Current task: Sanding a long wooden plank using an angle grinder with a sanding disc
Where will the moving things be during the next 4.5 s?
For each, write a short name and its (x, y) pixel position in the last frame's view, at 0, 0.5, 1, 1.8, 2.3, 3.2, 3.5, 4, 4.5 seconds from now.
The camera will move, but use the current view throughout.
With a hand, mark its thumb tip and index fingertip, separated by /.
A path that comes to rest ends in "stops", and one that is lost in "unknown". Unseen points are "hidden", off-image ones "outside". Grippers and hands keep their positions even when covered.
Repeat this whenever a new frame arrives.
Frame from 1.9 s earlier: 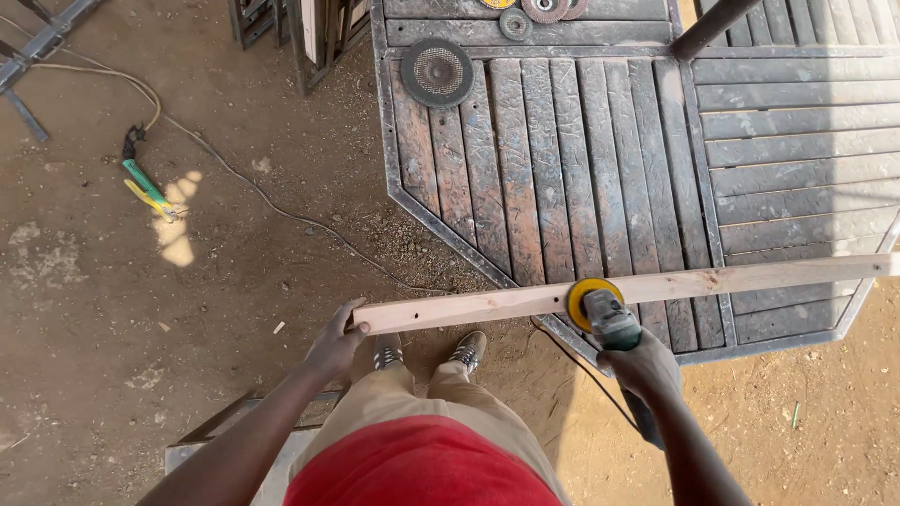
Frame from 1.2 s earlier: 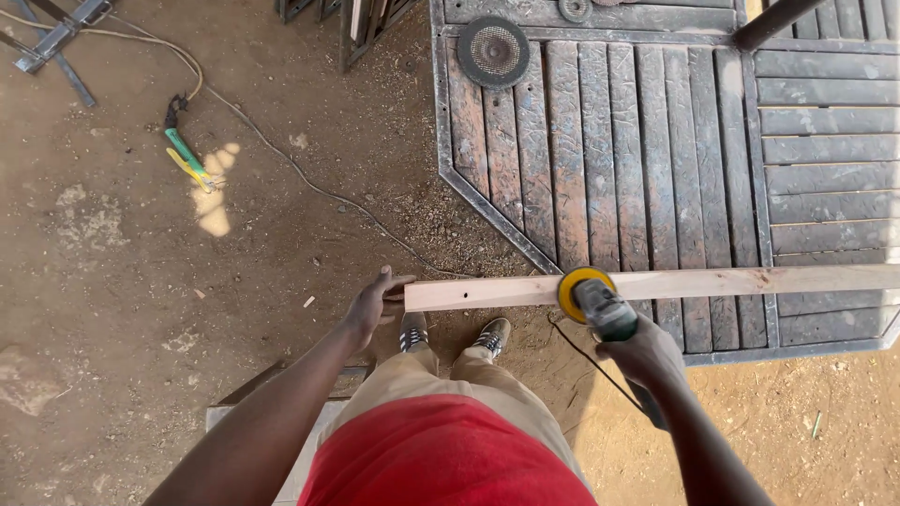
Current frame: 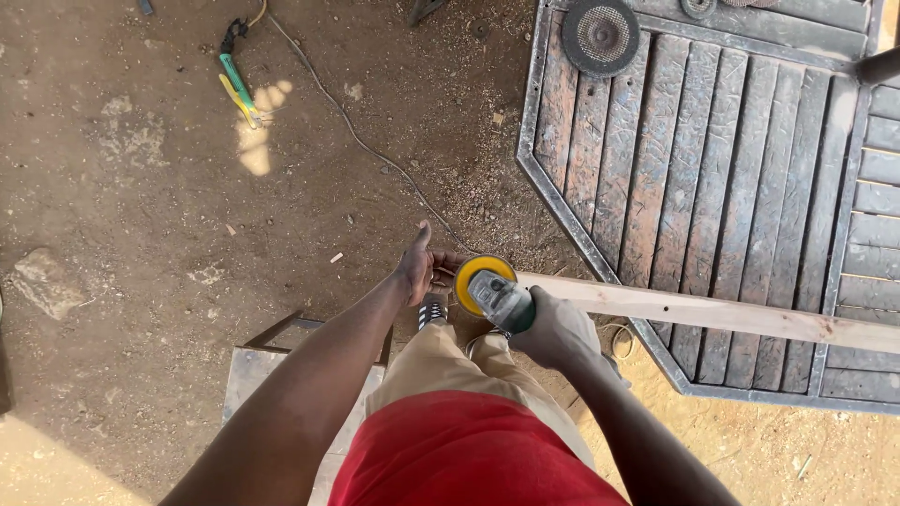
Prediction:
long wooden plank: (823, 329) (824, 324) (833, 327) (852, 329) (851, 329) (857, 328) (853, 329) (858, 332) (850, 330)
green angle grinder with yellow sanding disc: (517, 312) (570, 334) (663, 361) (668, 391) (657, 371) (661, 362) (682, 363) (675, 368) (752, 367)
left hand: (420, 222)/(467, 260) (425, 221)/(470, 261) (427, 221)/(466, 261) (472, 265)/(471, 262) (464, 258)/(464, 262) (467, 256)/(465, 260) (465, 256)/(460, 258) (493, 274)/(474, 241) (527, 299)/(514, 269)
right hand: (505, 342)/(524, 304) (554, 366)/(575, 331) (640, 378)/(661, 370) (634, 390)/(644, 391) (624, 380)/(637, 381) (623, 372)/(635, 371) (656, 376)/(664, 372) (651, 390)/(662, 374) (726, 376)/(728, 372)

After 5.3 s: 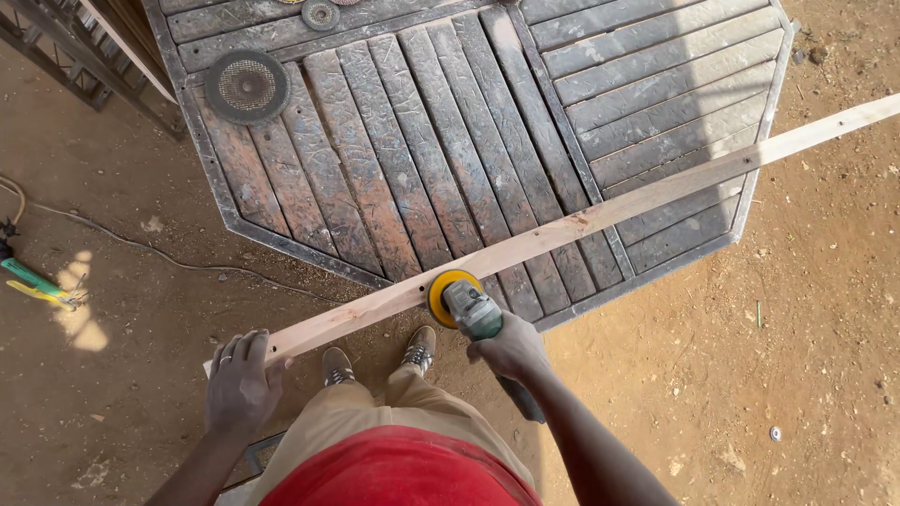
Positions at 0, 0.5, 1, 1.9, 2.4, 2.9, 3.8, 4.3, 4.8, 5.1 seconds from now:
long wooden plank: (579, 224) (580, 221) (575, 225) (549, 226) (539, 226) (538, 225) (532, 225) (533, 226) (532, 224) (531, 219)
green angle grinder with yellow sanding disc: (485, 326) (548, 299) (556, 304) (330, 382) (334, 386) (310, 407) (309, 407) (279, 404) (336, 366) (303, 402)
left hand: (285, 359)/(264, 335) (285, 358)/(265, 333) (287, 356)/(270, 333) (190, 307)/(244, 352) (186, 305)/(244, 351) (182, 307)/(245, 351) (166, 313)/(236, 353) (169, 313)/(240, 355) (167, 312)/(239, 354) (153, 323)/(233, 347)
right hand: (473, 360)/(483, 335) (524, 323)/(534, 317) (528, 314)/(540, 315) (293, 403)/(329, 389) (297, 400)/(326, 398) (273, 429)/(306, 410) (275, 434)/(311, 416) (245, 431)/(285, 414) (300, 387)/(327, 384) (273, 434)/(306, 409)

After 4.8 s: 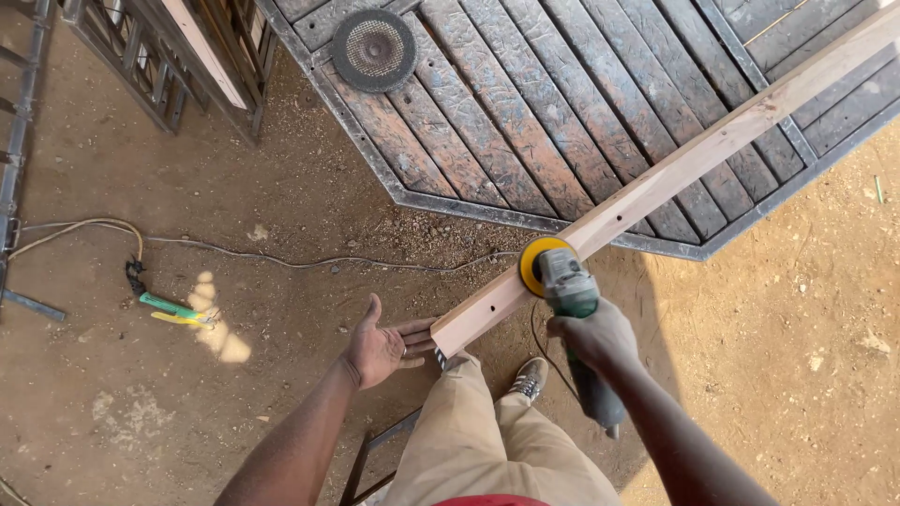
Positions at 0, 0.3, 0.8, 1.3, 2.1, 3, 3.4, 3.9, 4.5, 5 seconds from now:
long wooden plank: (768, 107) (780, 98) (794, 107) (799, 104) (668, 170) (602, 209) (605, 206) (587, 215) (573, 222) hidden
green angle grinder with yellow sanding disc: (575, 306) (551, 347) (739, 232) (852, 273) (891, 274) (746, 195) (803, 145) (720, 192) outside outside
left hand: (369, 294)/(436, 322) (373, 304)/(435, 316) (404, 319)/(431, 318) (645, 261)/(613, 219) (610, 230)/(604, 198) (542, 270)/(518, 243) (546, 265)/(519, 245) (539, 268)/(518, 243) (521, 281)/(497, 237) unknown
right hand: (550, 332)/(564, 326) (539, 382)/(551, 354) (706, 252)/(717, 248) (826, 291)/(825, 289) (865, 292)/(857, 284) (738, 221)/(752, 199) (785, 170)/(797, 156) (716, 218)/(729, 193) outside outside

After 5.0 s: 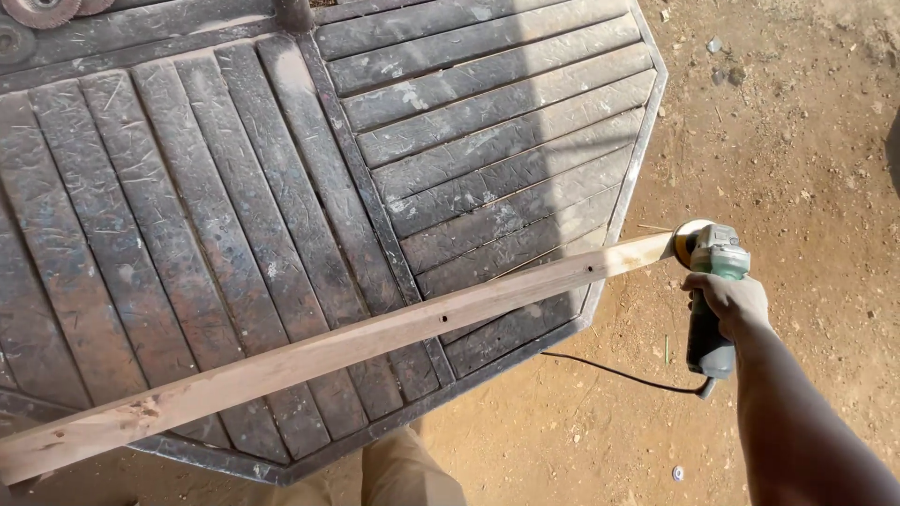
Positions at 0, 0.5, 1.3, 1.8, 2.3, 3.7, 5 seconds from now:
long wooden plank: hidden hidden (390, 325) (392, 323) (392, 321) (387, 325) (167, 402)
green angle grinder with yellow sanding disc: (717, 277) (495, 345) (717, 295) (699, 285) (738, 292) (576, 306) (534, 334)
right hand: (682, 291)/(693, 290) (487, 377)/(510, 346) (686, 304)/(697, 302) (673, 301)/(680, 293) (707, 292)/(715, 293) (582, 337)/(586, 304) (522, 372)/(542, 347)

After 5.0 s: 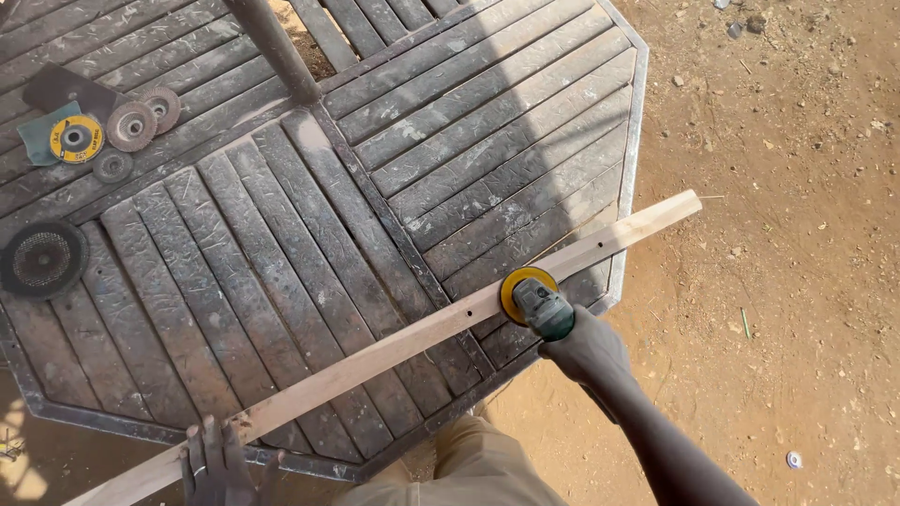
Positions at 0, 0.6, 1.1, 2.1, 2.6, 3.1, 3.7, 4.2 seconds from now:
long wooden plank: (253, 422) (247, 426) (248, 426) (252, 424) (257, 419) (262, 415) (270, 418) (285, 409)
green angle grinder with yellow sanding disc: (553, 318) (586, 312) (508, 328) (552, 312) (398, 384) (465, 350) (283, 430) (334, 440)
left hand: (284, 450)/(228, 417) (270, 467)/(218, 429) (266, 474)/(222, 428) (270, 466)/(226, 424) (271, 467)/(234, 421) outside outside/(94, 488) outside/(102, 486)
right hand: (545, 353)/(564, 328) (556, 338)/(577, 330) (491, 366)/(509, 344) (532, 348)/(551, 335) (404, 421)/(426, 385) (459, 397)/(481, 359) (268, 475)/(307, 426) (310, 483)/(350, 449)

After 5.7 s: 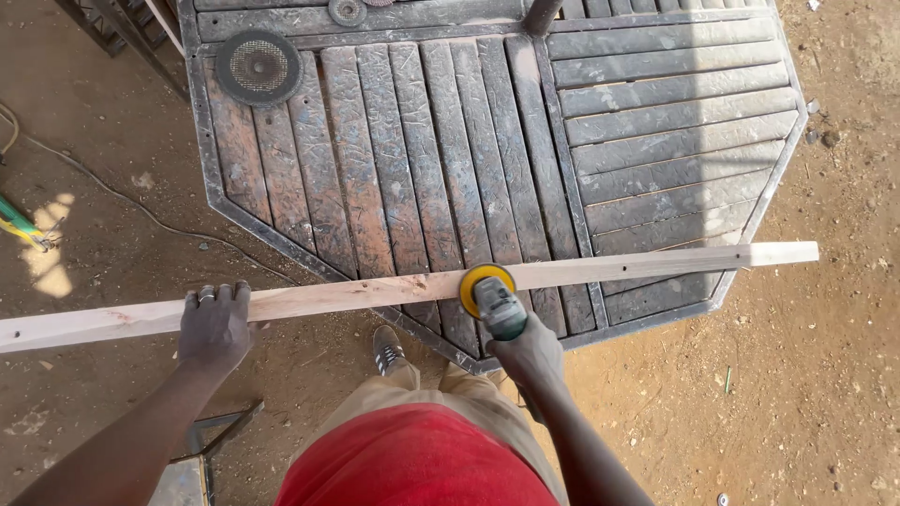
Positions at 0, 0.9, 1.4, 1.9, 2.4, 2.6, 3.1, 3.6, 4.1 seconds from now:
long wooden plank: (419, 287) (401, 288) (417, 285) (402, 290) (408, 289) stops
green angle grinder with yellow sanding disc: (506, 322) (566, 317) (717, 302) (735, 301) (724, 303) (759, 292) (807, 282) (752, 271) (824, 273)
left hand: (254, 324)/(241, 290) (275, 307)/(267, 275) (481, 308)/(478, 262) (456, 298)/(458, 278) (460, 299)/(461, 277) (461, 294)/(464, 273) (455, 300)/(462, 268) (463, 302)/(466, 277) (467, 302)/(465, 275)
right hand: (488, 347)/(515, 330) (562, 343)/(578, 325) (696, 324)/(710, 318) (720, 317)/(728, 314) (722, 323)/(730, 306) (749, 312)/(754, 304) (791, 301)/(795, 292) (746, 293)/(754, 282) (805, 291)/(807, 287)

